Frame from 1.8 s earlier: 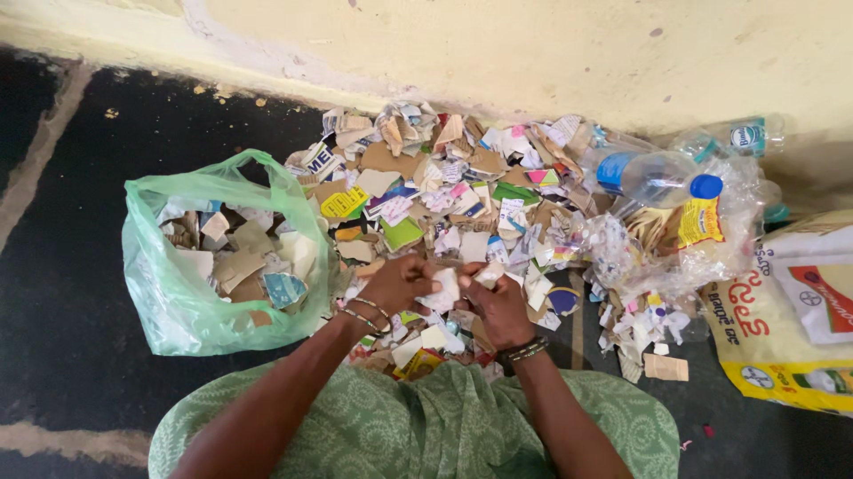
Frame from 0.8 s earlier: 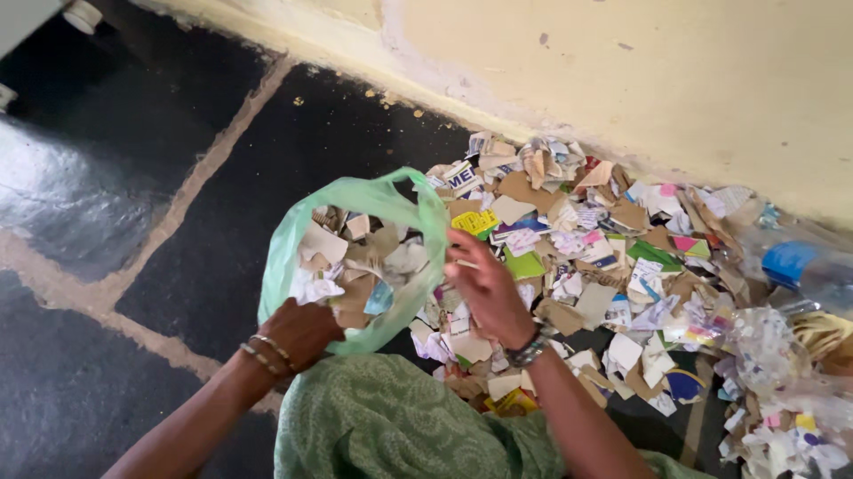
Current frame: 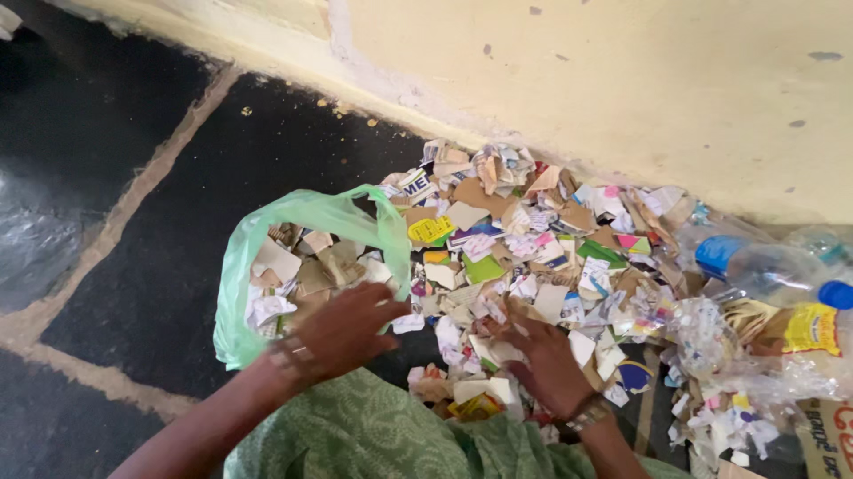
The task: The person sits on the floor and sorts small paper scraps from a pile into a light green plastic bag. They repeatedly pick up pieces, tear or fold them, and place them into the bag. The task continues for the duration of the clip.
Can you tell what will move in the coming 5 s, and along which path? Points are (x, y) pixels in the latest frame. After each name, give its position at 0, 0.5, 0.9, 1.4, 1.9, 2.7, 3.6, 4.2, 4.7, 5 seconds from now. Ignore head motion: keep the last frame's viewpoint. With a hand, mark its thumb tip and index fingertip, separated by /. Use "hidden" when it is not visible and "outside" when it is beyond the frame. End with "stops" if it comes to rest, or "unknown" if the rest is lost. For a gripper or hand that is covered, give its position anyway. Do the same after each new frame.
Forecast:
brown cardboard scraps: hidden hidden hidden (509, 308) (482, 289) (514, 311) (490, 302) (325, 270) hidden hidden
left hand: (391, 346)/(402, 317) (483, 246)/(484, 201) (511, 310)/(513, 276) (499, 279)/(496, 270) (475, 281)/(455, 290) (513, 310)/(475, 306) (495, 301)/(451, 297) (325, 245)/(290, 246) (449, 259)/(433, 254) (461, 252)/(446, 231)
right hand: (512, 369)/(505, 337) (557, 324)/(580, 287) (538, 344)/(537, 321) (577, 331)/(587, 330) (562, 330)/(560, 327) (535, 314)/(523, 310) (522, 301)/(515, 298) (488, 286)/(485, 281) (457, 274)/(460, 250) (478, 262)/(481, 252)

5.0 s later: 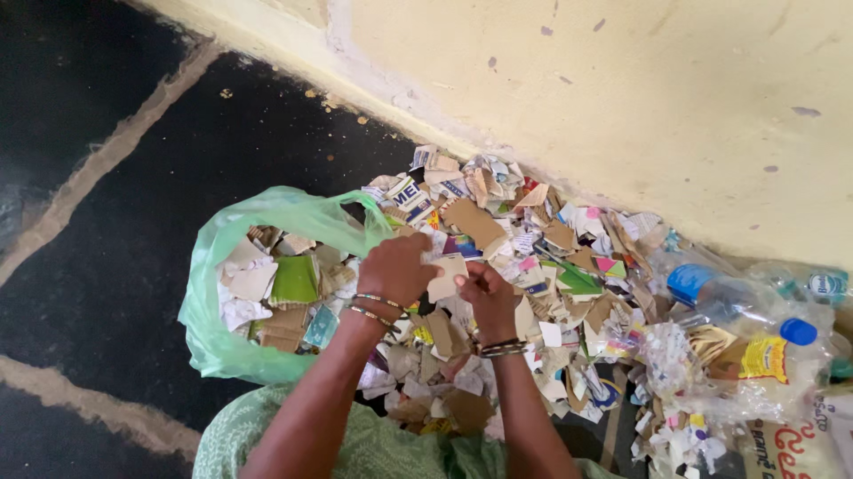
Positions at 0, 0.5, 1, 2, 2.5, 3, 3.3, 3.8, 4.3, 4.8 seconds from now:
green cardboard piece with corrugated edge: hidden (408, 248) (411, 249) (370, 283) (340, 259) (382, 260) (294, 304) stops
brown cardboard scrap: hidden hidden (422, 259) (398, 326) (318, 341) hidden hidden hidden hidden hidden
large cardboard piece with green printed face: (473, 222) (473, 222) (473, 222) (473, 222) (473, 222) (473, 222) (473, 222) (466, 215) (469, 249) (470, 247)
left hand: (443, 270)/(428, 247) (361, 250)/(367, 237) (358, 245)/(365, 235) (374, 292)/(362, 265) (343, 267)/(316, 243) (313, 277)/(290, 272) (301, 257)/(270, 237) (432, 267)/(418, 242) (451, 294)/(441, 266) (453, 303)/(445, 275)
right hand: (457, 278)/(460, 267) (421, 254)/(419, 237) (426, 260)/(430, 240) (411, 324)/(407, 307) (389, 295)/(393, 264) (398, 276)/(403, 257) (365, 313)/(375, 274) (474, 248)/(480, 217) (486, 354)/(475, 343) (457, 279)/(482, 240)

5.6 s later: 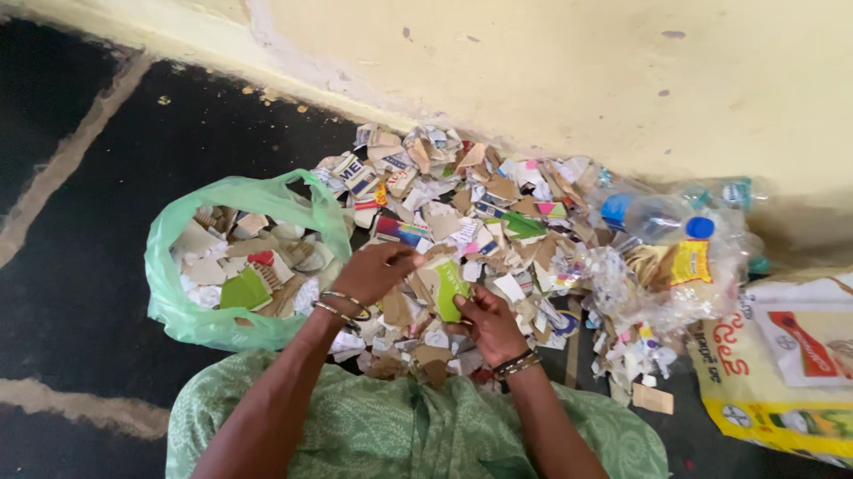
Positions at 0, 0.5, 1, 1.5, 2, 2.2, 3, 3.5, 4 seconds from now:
large cardboard piece with green printed face: (444, 286) (444, 280) (266, 247) (248, 254) (248, 254) (248, 254) (248, 254) hidden hidden
blue and white paper scrap: hidden hidden hidden hidden hidden (493, 297) (479, 275) (314, 254) hidden
left hand: (420, 263)/(412, 257) (419, 262)/(404, 265) (230, 224)/(221, 216) (404, 273)/(401, 247) (475, 339)/(489, 324) (453, 344)/(471, 324) (475, 285)/(465, 274) (306, 254)/(310, 238) (310, 248)/(308, 231)
right hand: (459, 299)/(454, 292) (476, 295)/(474, 283) (559, 263)/(558, 257) (515, 334)/(521, 286) (494, 312)/(491, 288) (510, 290)/(501, 278) (490, 288)/(484, 297) (524, 286)/(517, 277) (523, 304)/(523, 286)

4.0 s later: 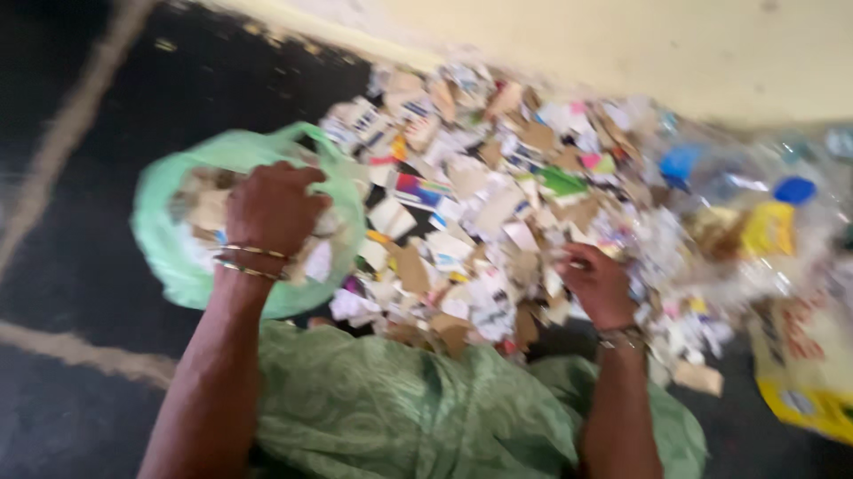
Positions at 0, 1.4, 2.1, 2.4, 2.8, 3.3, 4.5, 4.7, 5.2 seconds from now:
beige printed paper scrap: hidden (459, 233) (466, 231) (453, 208) (461, 215) (468, 221) (219, 175) stops
small white card piece: hidden (539, 250) (473, 269) (497, 257) (510, 248) (496, 243) hidden hidden hidden
pinkish newspaper scrap: hidden (463, 286) (463, 286) (463, 286) (463, 286) (463, 286) (452, 275) (450, 270) (459, 263)
left hand: (325, 201)/(324, 182) (443, 213)/(443, 224) (444, 235)/(442, 231) (447, 216)/(435, 221) (449, 223)/(449, 224) (466, 243)/(463, 233) (379, 221)/(363, 213) (433, 262)/(430, 254) (463, 273)/(452, 255)
right hand: (563, 270)/(565, 249) (555, 249)/(555, 236) (484, 272)/(480, 267) (509, 256)/(505, 250) (524, 249)/(522, 242) (516, 254)/(521, 232) (477, 283)/(483, 259) (461, 286)/(471, 265) (475, 269)/(472, 264)

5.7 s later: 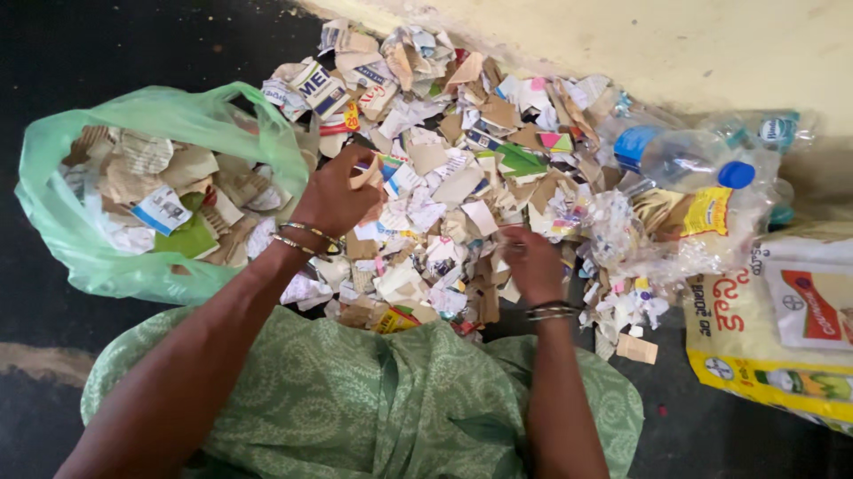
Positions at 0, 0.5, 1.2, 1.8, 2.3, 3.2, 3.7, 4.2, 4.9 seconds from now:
pinkish newspaper scrap: (365, 174) (365, 176) (364, 180) (408, 219) (404, 225) (163, 173) stops
white rectangular card piece: (480, 217) (474, 215) (463, 223) (447, 237) (436, 236) (195, 206) (199, 189) stops
left hand: (381, 191)/(371, 156) (379, 191)/(377, 166) (376, 197)/(373, 175) (428, 227)/(415, 225) (425, 243)/(418, 230) (165, 191)/(145, 170) (346, 240)/(337, 239) (401, 272)/(406, 265) (439, 264)/(441, 261)
right hand: (507, 252)/(505, 231) (481, 232)/(474, 226) (459, 234)/(456, 226) (444, 246)/(452, 203) (432, 254)/(438, 210) (465, 248)/(463, 226) (479, 292)/(490, 255) (464, 273)/(463, 260) (513, 282)/(512, 275)

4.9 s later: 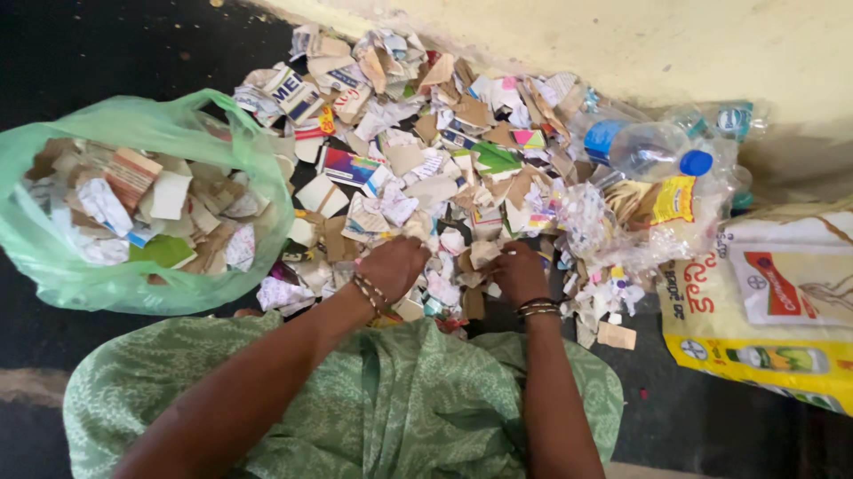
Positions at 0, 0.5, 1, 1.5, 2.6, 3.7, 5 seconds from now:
crumpled white paper scrap: (420, 232) (287, 193) (89, 248) hidden hidden hidden hidden
crumpled white written paper: hidden (486, 276) (249, 240) hidden (102, 219) (102, 219) hidden
crumpled pinkish white paper: hidden hidden hidden hidden (461, 275) (489, 244) (457, 248)
left hand: (417, 265)/(419, 262) (255, 192)/(259, 174) (43, 209)/(55, 196) (162, 188)/(158, 184) (377, 228)/(390, 218) (388, 240)/(401, 225) (193, 186)/(198, 192)
right hand: (494, 277)/(492, 270) (484, 265)/(484, 255) (225, 243)/(229, 220) (381, 222)/(380, 196) (465, 256)/(464, 249) (501, 246)/(500, 229) (458, 235)/(457, 228)

